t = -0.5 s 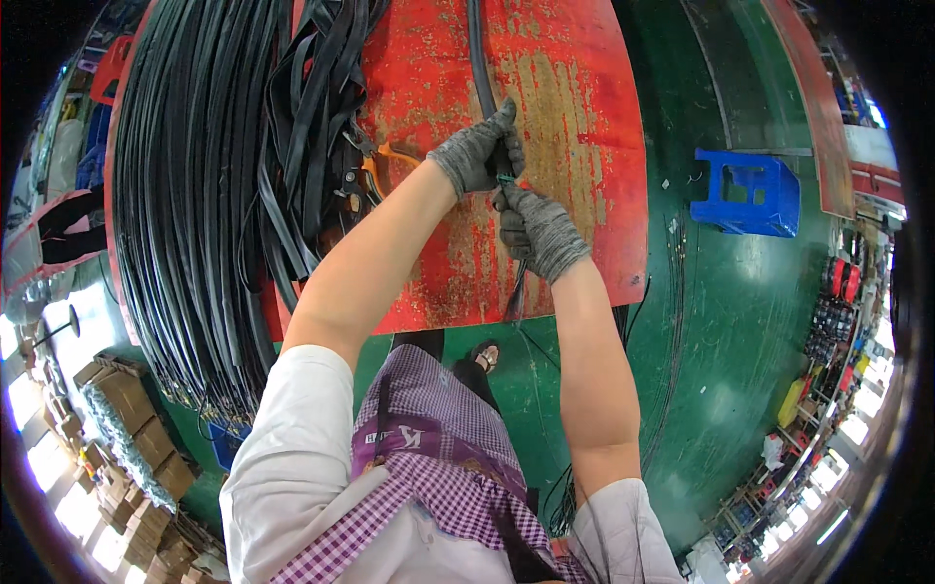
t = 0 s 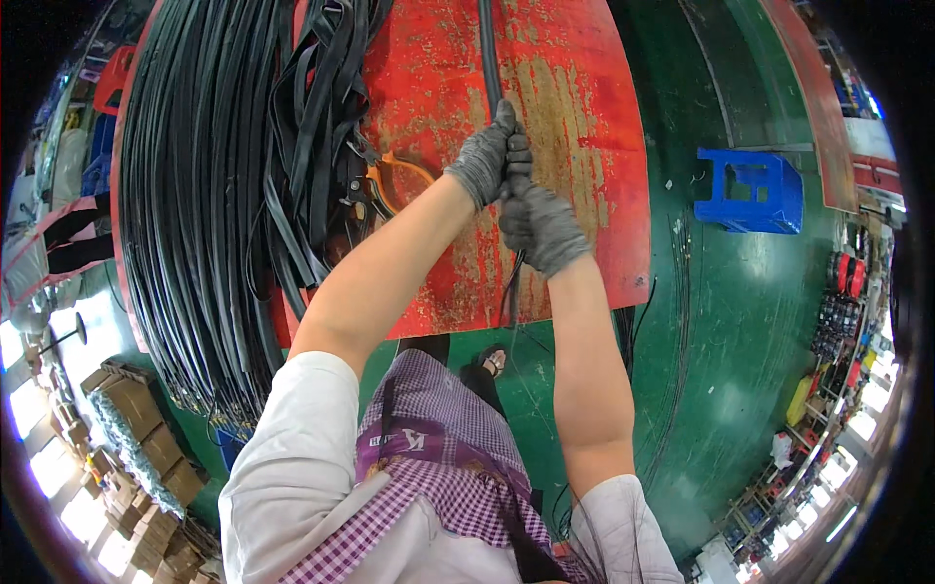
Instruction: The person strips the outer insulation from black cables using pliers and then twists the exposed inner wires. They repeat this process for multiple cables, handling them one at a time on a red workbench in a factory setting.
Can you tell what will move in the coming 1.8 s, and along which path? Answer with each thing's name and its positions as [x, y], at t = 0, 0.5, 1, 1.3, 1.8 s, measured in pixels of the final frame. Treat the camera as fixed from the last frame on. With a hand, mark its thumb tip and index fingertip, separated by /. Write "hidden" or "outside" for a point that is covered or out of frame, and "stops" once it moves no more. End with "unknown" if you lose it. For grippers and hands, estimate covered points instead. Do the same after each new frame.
black sleeved cable: [494, 88] [514, 114] [511, 81] [508, 86] [497, 86]
left hand: [506, 99]/[514, 131] [516, 178]/[525, 165] [529, 100]/[540, 128] [510, 102]/[533, 116] [517, 197]/[530, 198]
right hand: [519, 177]/[511, 193] [516, 209]/[509, 224] [526, 198]/[522, 223] [519, 198]/[518, 223] [428, 215]/[452, 173]

